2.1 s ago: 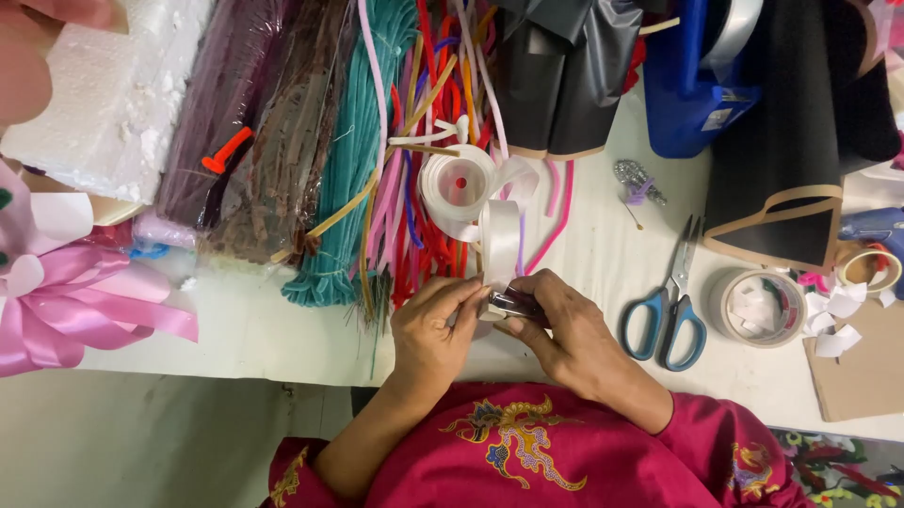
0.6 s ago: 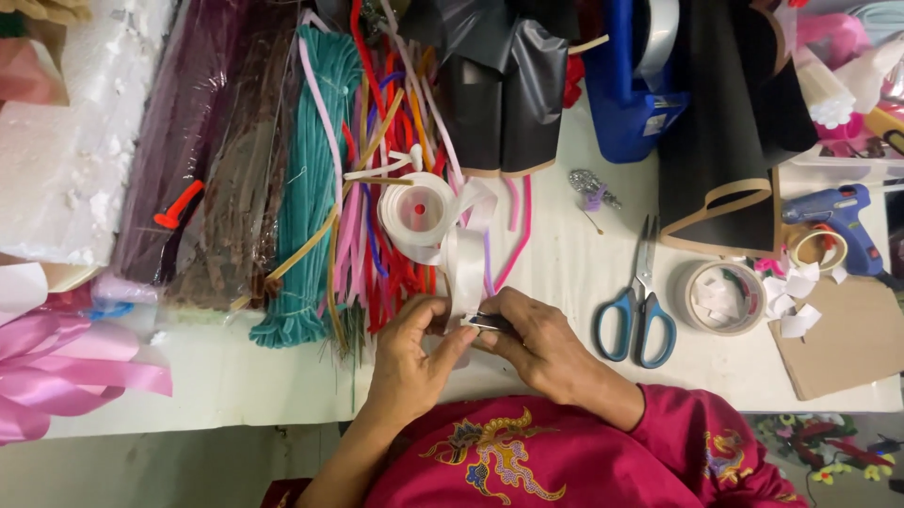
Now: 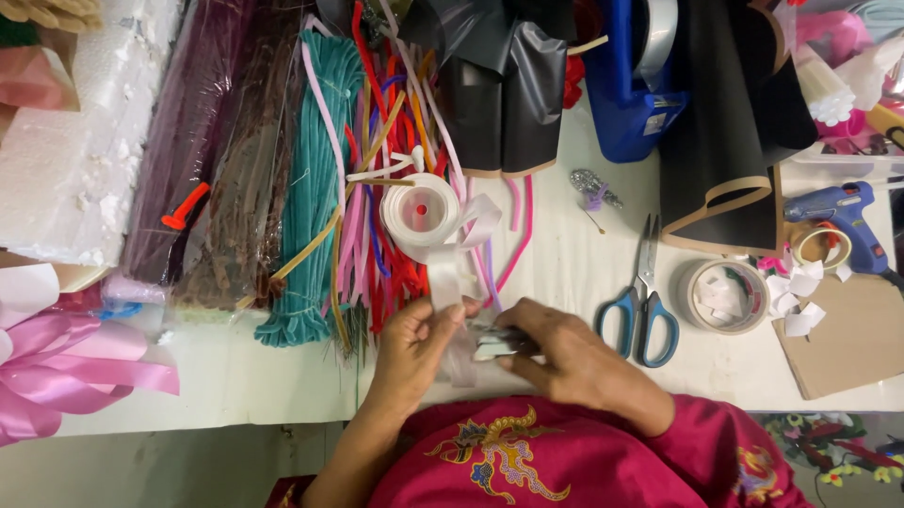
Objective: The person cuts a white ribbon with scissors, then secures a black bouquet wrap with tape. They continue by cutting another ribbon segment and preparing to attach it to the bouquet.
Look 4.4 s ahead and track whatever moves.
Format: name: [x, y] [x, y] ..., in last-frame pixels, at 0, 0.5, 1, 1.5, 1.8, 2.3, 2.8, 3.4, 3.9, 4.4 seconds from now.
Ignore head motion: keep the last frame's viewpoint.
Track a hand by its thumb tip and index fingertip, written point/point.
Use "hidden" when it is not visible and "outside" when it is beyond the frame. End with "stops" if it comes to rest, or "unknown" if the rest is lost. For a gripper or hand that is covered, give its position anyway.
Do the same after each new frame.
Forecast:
blue-handled scissors: [643, 291] [643, 291] [643, 291] [643, 291] [643, 291] [647, 291] [675, 337] [569, 373] [540, 362] [532, 363]
small light-blue stapler: [501, 343] [558, 234] [571, 240] stops
looped white ribbon piece: [452, 313] [441, 305] [473, 322] [509, 344] [515, 342] [477, 364] [469, 365] [459, 374] [474, 375] [484, 366]
left hand: [461, 310]/[470, 306] [460, 329]/[475, 298] [448, 326]/[460, 302] [476, 342]/[489, 318] [480, 348]/[516, 329] [473, 331]/[482, 351] [467, 330]/[463, 339] [468, 344]/[462, 329] [463, 337]/[473, 335] [464, 335]/[468, 326]
right hand: [502, 366]/[496, 330] [557, 254]/[575, 220] [512, 354]/[486, 336] [503, 287]/[498, 292] [502, 290]/[508, 301] [625, 331]/[656, 301] [682, 379]/[708, 365] [597, 421]/[569, 411] [567, 406]/[545, 398] [552, 406]/[552, 405]

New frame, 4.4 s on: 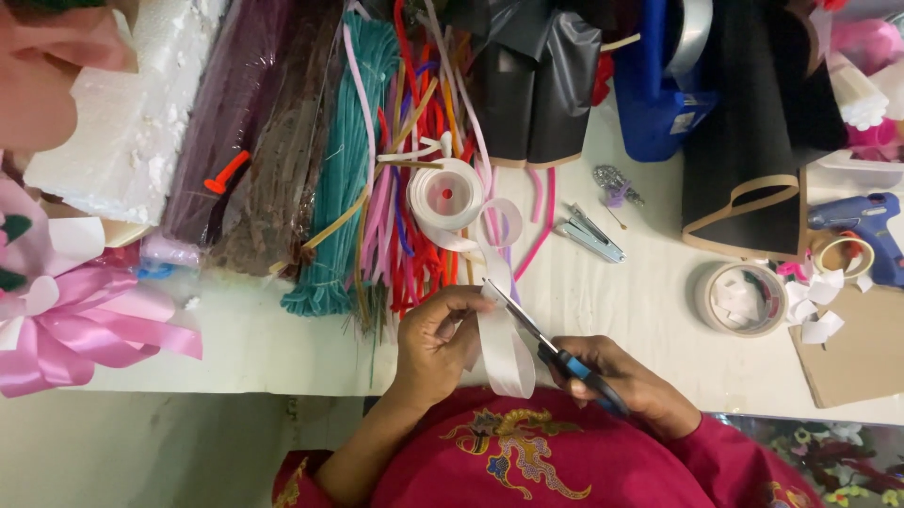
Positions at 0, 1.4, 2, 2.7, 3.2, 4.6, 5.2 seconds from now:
blue-handled scissors: [551, 349] [549, 354] [551, 350] [553, 352] [553, 349] [657, 277] [671, 271]
looped white ribbon piece: [504, 347] [512, 346] [515, 349] [518, 351] [519, 347] [523, 310] [494, 334]
left hand: [486, 317]/[491, 307] [484, 319]/[492, 305] [486, 321]/[494, 307] [489, 324]/[499, 309] [489, 325]/[496, 308] [498, 334]/[517, 303] [471, 346]/[488, 328]
right hand: [570, 389]/[567, 391] [565, 391]/[569, 397] [565, 384]/[568, 391] [565, 386]/[556, 393] [569, 385]/[559, 398] [626, 296]/[643, 269] [463, 246]/[473, 195]

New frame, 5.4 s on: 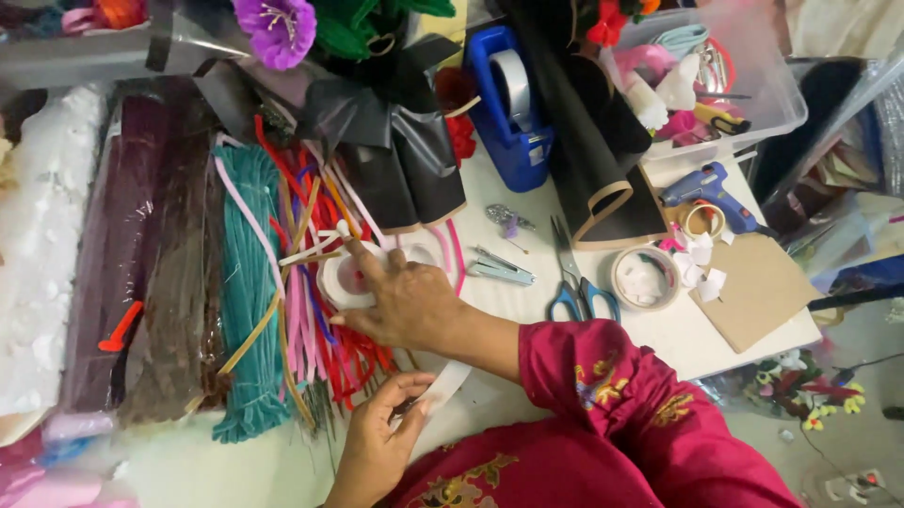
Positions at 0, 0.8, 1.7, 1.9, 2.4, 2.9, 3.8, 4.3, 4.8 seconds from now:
white ribbon roll: [353, 277] [379, 282] [739, 57] [705, 76] [695, 91] [702, 98] [681, 156] [478, 325] [462, 326]
looped white ribbon piece: [442, 387] [456, 380] [487, 351] [496, 320] [463, 305] [441, 310] [472, 290] [424, 263] [424, 263]
left hand: [423, 405]/[432, 382] [431, 406]/[441, 382] [449, 389]/[453, 363] [445, 369]/[451, 336] [442, 343]/[451, 311] [431, 341]/[437, 303] [444, 317]/[462, 290] [415, 305]/[420, 273] [404, 223]/[367, 185]
right hand: [332, 321]/[350, 235] [370, 324]/[361, 245] [761, 50]/[773, 20] [685, 72]/[714, 38] [680, 87]/[713, 56] [673, 94]/[716, 57] [709, 179]/[699, 66] [474, 381]/[449, 302] [455, 341]/[443, 271]

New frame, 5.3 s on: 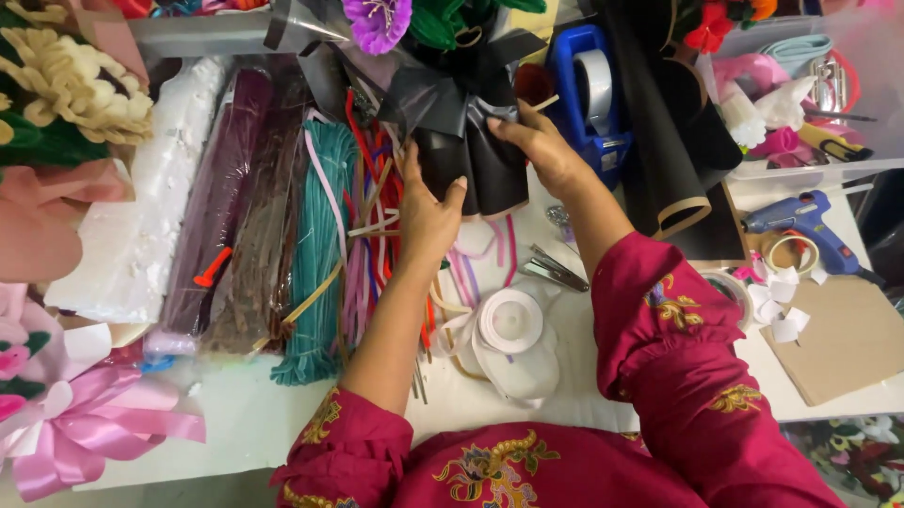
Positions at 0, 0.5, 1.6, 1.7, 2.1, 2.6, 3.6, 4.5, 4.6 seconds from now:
black-wrapped flower bouquet: [460, 113] [460, 136] [506, 179] [519, 173] [471, 136] [462, 133] stops
white double-sided tape roll: [726, 296] [726, 296] [726, 296] [726, 296] [726, 296] [716, 305] [693, 324] [579, 332] [577, 332]
left hand: [467, 178]/[412, 139] [478, 208]/[431, 162] [496, 288]/[491, 203] [504, 282]/[505, 197] [480, 200]/[457, 152] [463, 200]/[451, 155] [565, 303]/[552, 235] [566, 338]/[554, 290] [564, 339]/[552, 291]
right hand: [478, 120]/[488, 94] [491, 174]/[534, 123] [540, 265]/[532, 217] [540, 267]/[537, 199] [511, 185]/[530, 136] [654, 238]/[649, 187] [753, 346]/[714, 346] [627, 341]/[602, 347] [628, 339]/[601, 344]

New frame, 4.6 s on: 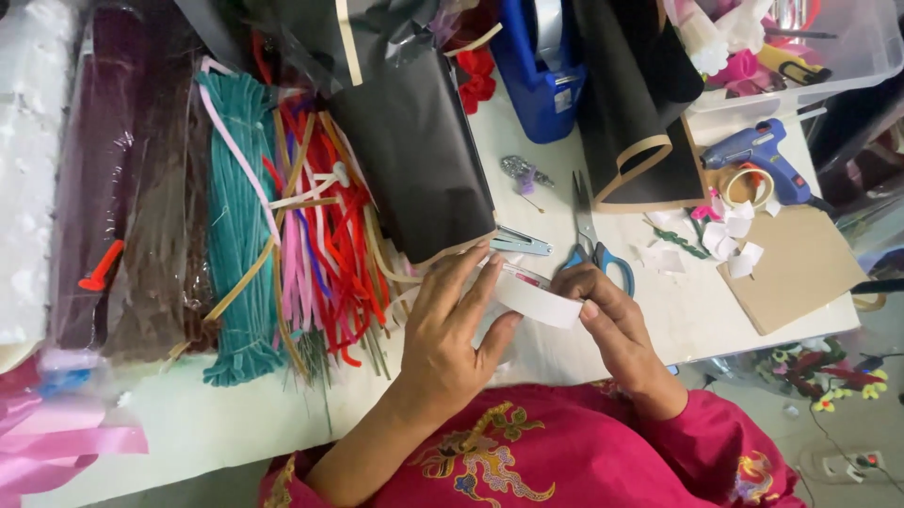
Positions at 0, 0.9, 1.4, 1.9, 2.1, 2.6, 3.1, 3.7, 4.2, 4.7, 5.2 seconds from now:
blue-handled scissors: [588, 240] [588, 240] [601, 241] [616, 264] [640, 275] [668, 293] [626, 294] [624, 287] [634, 282] [655, 266] [612, 236]
white double-sided tape roll: [535, 298] [536, 296] [556, 299] [539, 299] [537, 299] [536, 298] [540, 301] [542, 299] [553, 291] [550, 288] [538, 284]
small white tape strip: hidden hidden hidden hidden hidden hidden hidden hidden hidden [552, 257] [539, 242]
left hand: [520, 312]/[504, 259] [504, 286]/[526, 269] [534, 271]/[552, 260] [549, 295]/[548, 256] [545, 293]/[549, 260] [545, 289]/[551, 256] [549, 296]/[564, 265] [548, 294]/[567, 266] [557, 291]/[575, 261] [553, 297]/[563, 235] [551, 295]/[541, 219]
right hand: [588, 301]/[561, 307] [562, 304]/[554, 314] [609, 284]/[618, 275] [629, 318]/[641, 268] [649, 313]/[676, 289] [685, 341]/[704, 319] [662, 340]/[672, 305] [671, 322]/[678, 288] [673, 311]/[686, 284] [702, 308]/[707, 256] [634, 277]/[655, 258]

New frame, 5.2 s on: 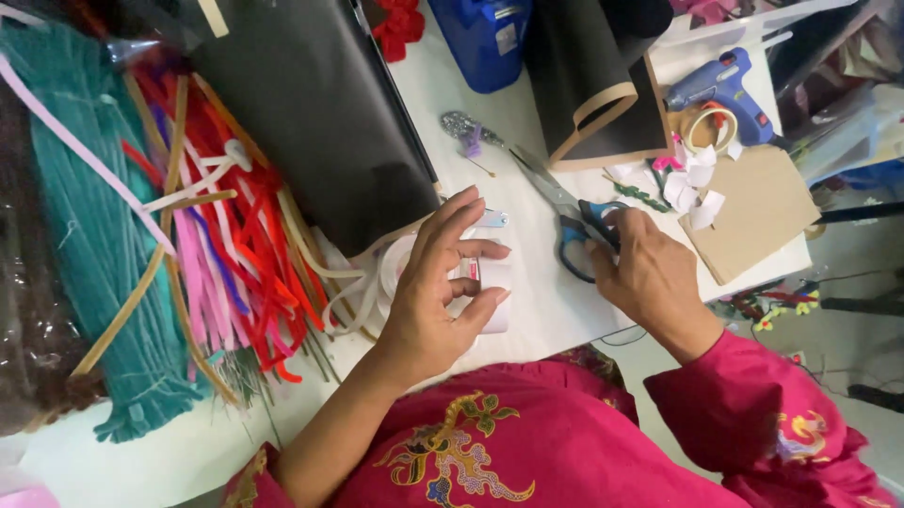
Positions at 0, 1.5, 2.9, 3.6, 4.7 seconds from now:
black-wrapped flower bouquet: [290, 49] [290, 49] [244, 30] [251, 32] [219, 104]
white double-sided tape roll: [486, 289] [667, 206] [678, 205] stops
small white tape strip: [484, 236] [434, 235] [293, 86] outside [389, 153]
left hand: [504, 293]/[483, 210] [377, 293]/[435, 208] [249, 125]/[168, 88] [237, 120]/[205, 90] [212, 216]/[264, 174]
right hand: [594, 247]/[614, 223] [677, 171]/[684, 154] [319, 72]/[315, 78] outside [428, 148]/[422, 144]

